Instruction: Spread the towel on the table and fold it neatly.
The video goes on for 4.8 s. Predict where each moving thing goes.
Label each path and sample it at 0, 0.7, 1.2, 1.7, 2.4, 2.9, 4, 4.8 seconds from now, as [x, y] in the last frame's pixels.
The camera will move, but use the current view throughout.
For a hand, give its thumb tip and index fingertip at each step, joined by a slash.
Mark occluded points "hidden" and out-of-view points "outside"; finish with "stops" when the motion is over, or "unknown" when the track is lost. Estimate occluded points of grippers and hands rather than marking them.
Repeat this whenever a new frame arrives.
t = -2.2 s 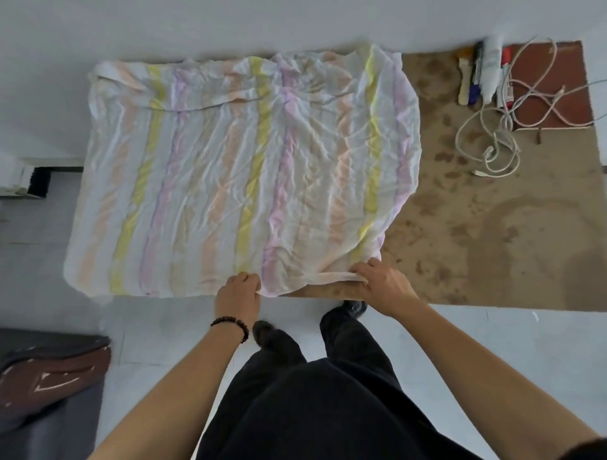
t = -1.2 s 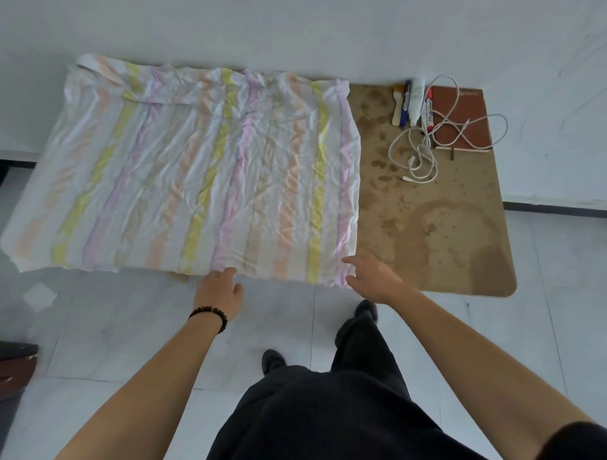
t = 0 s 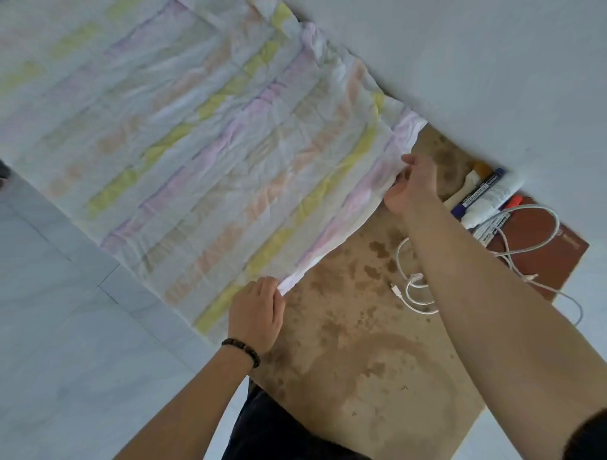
white towel with pastel stripes: [194, 128] [242, 201] [250, 228] [242, 200] [246, 193] [266, 211] [255, 234] [125, 182]
left hand: [274, 287]/[273, 295] [245, 410]/[251, 382] [282, 425]/[279, 407] [335, 327]/[286, 300] [341, 365]/[297, 335] [262, 392]/[294, 380] [249, 457]/[241, 450] [40, 349]/[39, 337]
right hand: [401, 160]/[396, 160] [470, 204]/[468, 181] [459, 220]/[436, 215] [438, 187]/[416, 197] [457, 212]/[488, 180] [398, 261]/[419, 247] [474, 223]/[459, 210] [330, 110]/[355, 86]

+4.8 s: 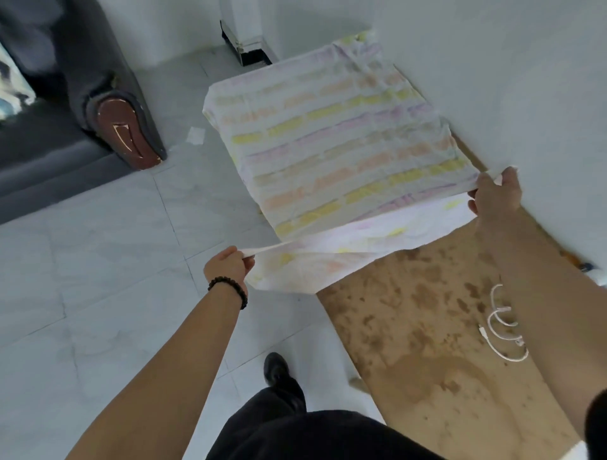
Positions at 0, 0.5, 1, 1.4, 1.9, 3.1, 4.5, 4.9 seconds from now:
white towel with pastel stripes: [346, 175] [324, 138] [317, 142] [330, 136] [341, 124] [335, 122] [341, 130] [346, 126]
left hand: [242, 257]/[239, 251] [214, 183]/[210, 181] [221, 160]/[217, 163] [294, 120]/[288, 117] [337, 121]/[339, 103] [372, 87]/[376, 83] [401, 99]/[400, 99] [413, 82]/[413, 80]
right hand: [485, 174]/[502, 165] [412, 106]/[435, 95] [363, 97]/[379, 99] [365, 100]/[383, 101] [382, 98]/[384, 97] [449, 154]/[462, 152] [463, 163]/[467, 167] [480, 150]/[485, 156]

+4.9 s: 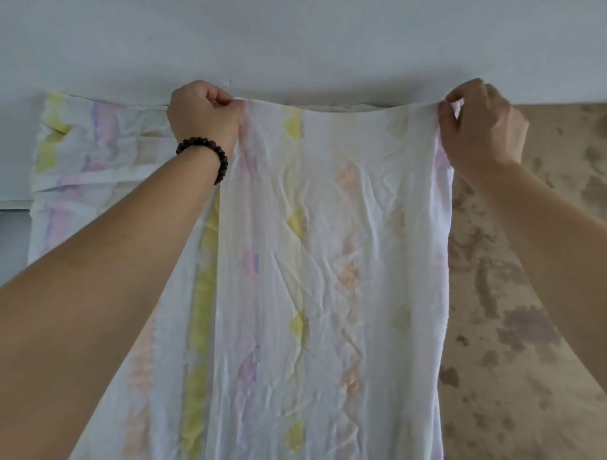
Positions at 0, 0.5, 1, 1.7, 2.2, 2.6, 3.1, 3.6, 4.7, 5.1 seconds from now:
white towel with pastel stripes: [251, 275] [253, 275] [247, 283] [236, 312] [236, 306] [248, 286] [232, 303] [223, 332] outside outside
left hand: [238, 107]/[234, 104] [234, 96]/[232, 98] [223, 152]/[209, 131] [217, 196]/[205, 166] [243, 161]/[239, 139] [256, 160]/[254, 127] [230, 343]/[204, 351] [174, 334]/[162, 340] outside outside
right hand: [451, 103]/[457, 99] [397, 121]/[394, 99] [296, 182]/[308, 134] [289, 261]/[308, 209] [309, 225]/[326, 186] [355, 157]/[388, 116] [295, 353]/[323, 306] [286, 411]/[319, 356] outside outside

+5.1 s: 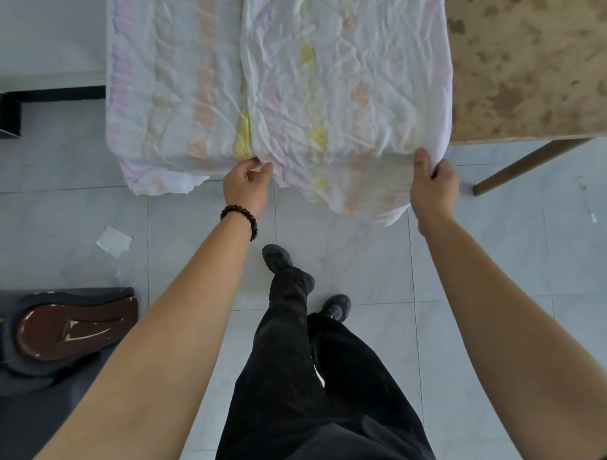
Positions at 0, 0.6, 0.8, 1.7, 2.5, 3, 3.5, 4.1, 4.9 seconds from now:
white towel with pastel stripes: [280, 85] [272, 98] [271, 89] [274, 44] outside [209, 4] outside outside outside
left hand: [269, 163]/[267, 166] [221, 190]/[221, 181] [270, 139]/[261, 119] [281, 155]/[260, 120] [91, 73]/[91, 73] [150, 112]/[158, 132] [60, 69]/[58, 71] outside outside
right hand: [422, 151]/[418, 175] [414, 163]/[430, 161] [400, 136]/[433, 104] [379, 155]/[410, 112] [160, 3]/outside [109, 19]/[108, 3] [107, 19]/[112, 10] outside/[17, 23] outside

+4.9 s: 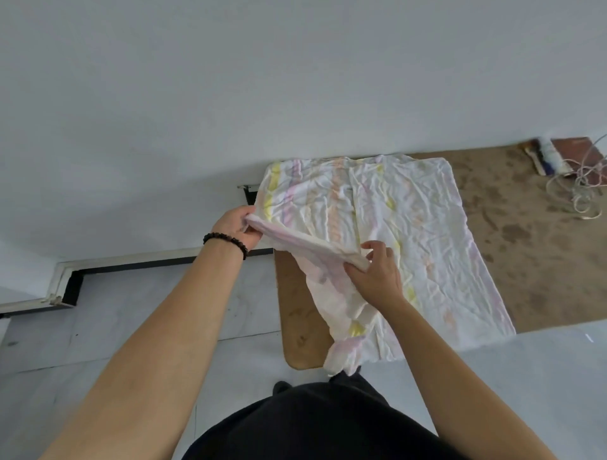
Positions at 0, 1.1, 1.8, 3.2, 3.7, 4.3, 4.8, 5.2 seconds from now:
white towel with pastel stripes: [379, 251] [396, 256] [396, 266] [424, 246] [435, 228] [432, 226] [423, 234] [407, 230]
left hand: [258, 211]/[257, 211] [298, 181]/[296, 181] [309, 189]/[307, 189] [451, 206]/[454, 202] [472, 220]/[470, 221] [471, 233]/[483, 232] [380, 202]/[378, 197] [345, 205]/[338, 195]
right hand: [346, 264]/[363, 248] [374, 272]/[384, 267] [379, 294]/[394, 285] [512, 307]/[516, 329] [515, 319]/[527, 335] [512, 325]/[516, 330] [448, 223]/[440, 218] [376, 195]/[372, 187]

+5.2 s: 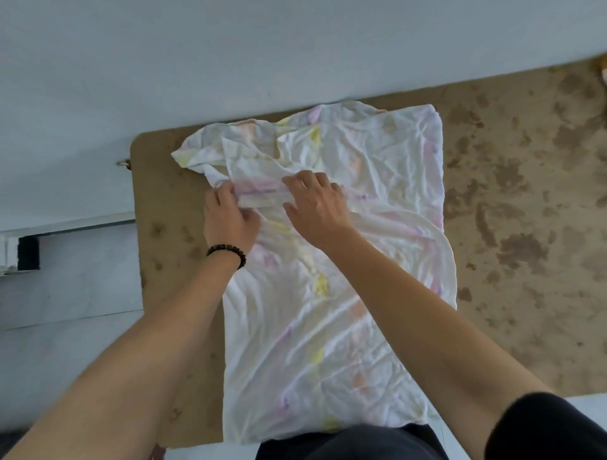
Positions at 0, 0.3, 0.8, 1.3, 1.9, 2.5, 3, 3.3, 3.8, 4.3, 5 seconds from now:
white towel with pastel stripes: [327, 270] [323, 268] [332, 260] [338, 257] [334, 252] [330, 259] [334, 262] [333, 264] [340, 294] [353, 328] [341, 376]
left hand: [244, 215]/[235, 195] [234, 205]/[231, 184] [267, 129]/[261, 117] [301, 145]/[282, 123] [340, 290]/[308, 242] [343, 318]/[316, 259] [344, 320]/[320, 262] [343, 319]/[317, 264] [337, 399]/[329, 386] [330, 453]/[332, 438] [292, 428]/[287, 428]
right hand: [291, 199]/[289, 180] [382, 116]/[372, 125] [409, 149]/[403, 158] [452, 134]/[462, 138] [456, 249]/[453, 243] [447, 250]/[445, 247] [471, 262]/[477, 261] [386, 307]/[410, 275] [440, 371]/[455, 351] [474, 434]/[467, 432] [396, 438]/[404, 437]

